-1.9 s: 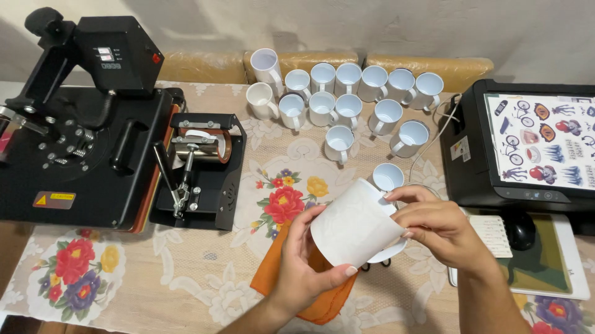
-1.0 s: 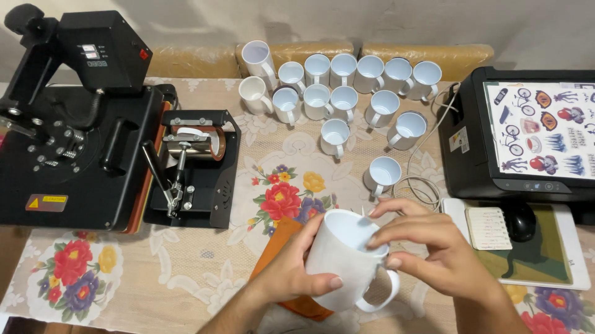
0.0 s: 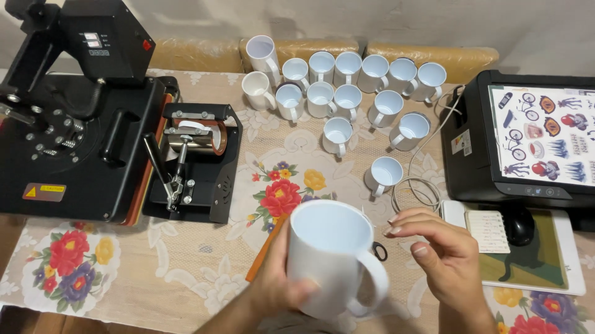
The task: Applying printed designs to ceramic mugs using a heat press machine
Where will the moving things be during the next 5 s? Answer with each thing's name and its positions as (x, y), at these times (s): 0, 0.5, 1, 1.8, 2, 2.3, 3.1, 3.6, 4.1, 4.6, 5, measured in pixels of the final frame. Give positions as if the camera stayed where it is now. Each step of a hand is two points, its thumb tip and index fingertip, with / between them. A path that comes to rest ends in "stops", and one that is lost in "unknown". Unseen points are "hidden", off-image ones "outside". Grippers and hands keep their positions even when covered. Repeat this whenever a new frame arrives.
white mug wrapped in transfer paper: (329, 255) (323, 229) (320, 245) (335, 255) (335, 260) (338, 257) (405, 127) (377, 131) (373, 140) stops
left hand: (330, 286)/(313, 211) (301, 197)/(367, 220) (280, 231)/(334, 222) (327, 251)/(342, 219) (329, 254)/(340, 227) (334, 263)/(336, 226) (305, 248)/(302, 226) stops
right hand: (411, 246)/(392, 235) (364, 283)/(378, 201) (340, 293)/(362, 208) (368, 255)/(359, 240) (359, 253)/(356, 254) (355, 254)/(353, 261) (395, 144)/(401, 149) (365, 135)/(370, 144) (359, 146)/(363, 154) (363, 144)/(369, 151) (363, 142)/(367, 146)

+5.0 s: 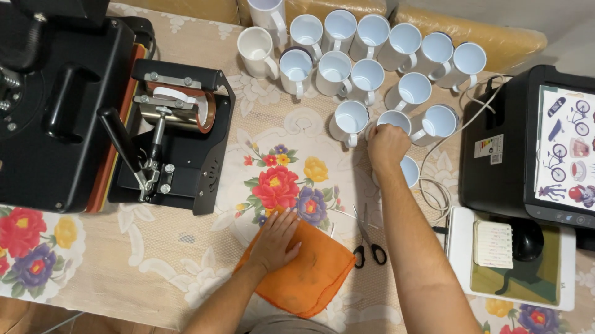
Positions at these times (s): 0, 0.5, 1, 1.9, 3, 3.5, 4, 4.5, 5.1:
white mug wrapped in transfer paper: (391, 127) (388, 128) (388, 128) (388, 128) (388, 128) (388, 128) (388, 128) (387, 136) (330, 200)
white ceramic mug: (404, 173) (404, 173) (397, 172) (412, 155) (407, 157) stops
right hand: (376, 129)/(379, 134) (382, 164)/(400, 148) (381, 195)/(391, 180) (396, 164)/(401, 167) (320, 206)/(319, 204) (307, 237)/(307, 232) (370, 145)/(383, 147) (392, 162)/(379, 159) (366, 213)/(356, 225)

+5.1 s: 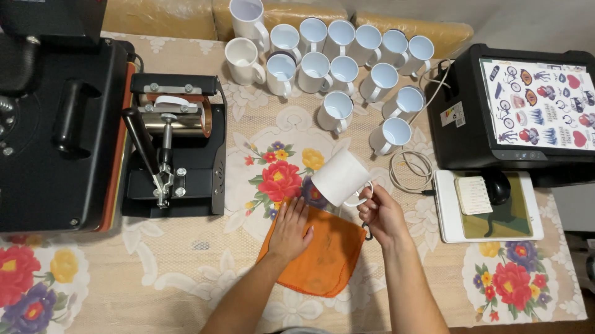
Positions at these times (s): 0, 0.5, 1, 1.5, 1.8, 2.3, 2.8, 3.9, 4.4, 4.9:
white mug wrapped in transfer paper: (340, 177) (317, 178) stops
orange cloth: (314, 249) (314, 249) (314, 249) (314, 249) (314, 249) (315, 260) (314, 270) (312, 280) stops
black-handled scissors: (366, 225) (366, 225) (368, 207) (368, 209) (374, 208) (382, 218) (391, 229) stops
thin white paper strips: (351, 197) (351, 197) (351, 197) (351, 197) (351, 197) (351, 197) (346, 220) (324, 230) (310, 244) (302, 237)
right hand: (374, 182)/(368, 195) (338, 184)/(333, 198) (357, 215)/(368, 205) (361, 218)/(373, 207) (370, 217)/(380, 207) (355, 202)/(362, 190) (355, 213)/(353, 217) (322, 230)/(324, 238) (314, 242)/(310, 243) (321, 232)/(314, 209)

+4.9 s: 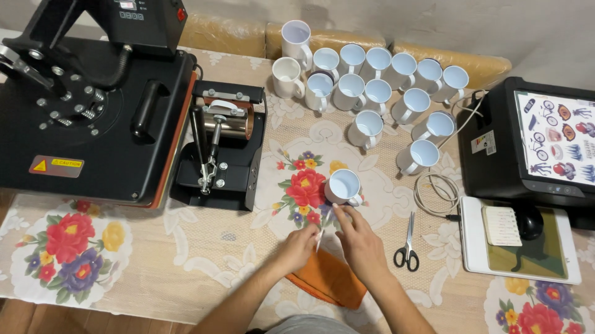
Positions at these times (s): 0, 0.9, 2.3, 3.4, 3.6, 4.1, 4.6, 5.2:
thin white paper strips: (320, 238) (325, 225) (329, 208) (334, 196) (331, 196) (331, 204) (328, 203) (325, 201)
left hand: (316, 239)/(315, 241) (320, 235)/(329, 239) (315, 211)/(324, 219) (329, 199)/(331, 207) (321, 192)/(336, 202) (328, 210)/(331, 202) (332, 210)/(330, 199) (326, 210)/(327, 207)
right hand: (338, 234)/(334, 211) (323, 237)/(322, 233) (315, 223)/(313, 223) (322, 210)/(321, 207) (331, 209)/(329, 204) (332, 211)/(330, 206) stops

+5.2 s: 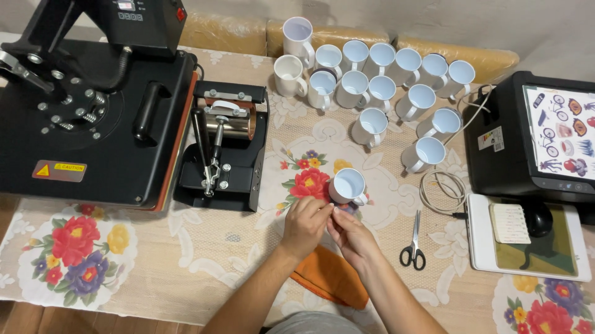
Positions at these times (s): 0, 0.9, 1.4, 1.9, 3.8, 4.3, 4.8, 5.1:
thin white paper strips: (332, 207) (332, 221) (332, 232) (334, 227) hidden hidden hidden hidden
left hand: (330, 210)/(332, 207) (329, 218)/(330, 219) (335, 237)/(335, 229) (331, 229)/(336, 227) (427, 274)/(424, 276) (373, 258)/(371, 269) (303, 233)/(351, 210) (262, 240)/(312, 203)
right hand: (337, 207)/(333, 208) (334, 220)/(329, 221) (331, 234)/(330, 236) (334, 228)/(331, 231) outside (504, 286)/(502, 278) (333, 296)/(336, 246) (315, 258)/(324, 219)

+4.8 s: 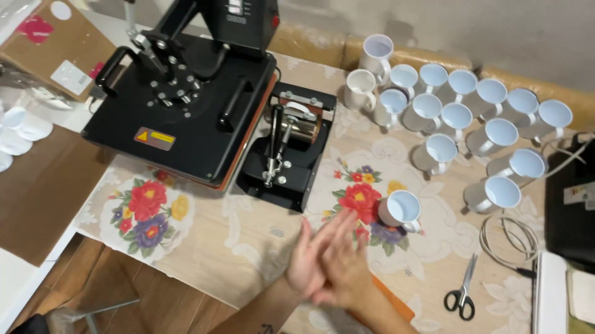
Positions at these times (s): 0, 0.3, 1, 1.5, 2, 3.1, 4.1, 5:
white mug wrapped in transfer paper: (399, 209) (399, 209) (399, 209) (399, 209) (399, 209) (383, 205) (381, 216) (368, 219)
orange cloth: (386, 297) (386, 297) (386, 297) (386, 297) (328, 274) (425, 306) (453, 243) (389, 271)
left hand: (306, 218)/(356, 211) (268, 207)/(321, 191) (248, 236)/(325, 220) (204, 182)/(277, 184) (227, 196)/(259, 214) (372, 234)/(359, 203) (382, 246)/(378, 202) (368, 227)/(389, 220)
right hand: (318, 285)/(333, 238) (311, 245)/(328, 210) (335, 272)/(364, 234) (304, 241)/(309, 222) (294, 263)/(319, 231) (425, 280)/(411, 279) (404, 249)/(399, 232) (356, 244)/(351, 245)

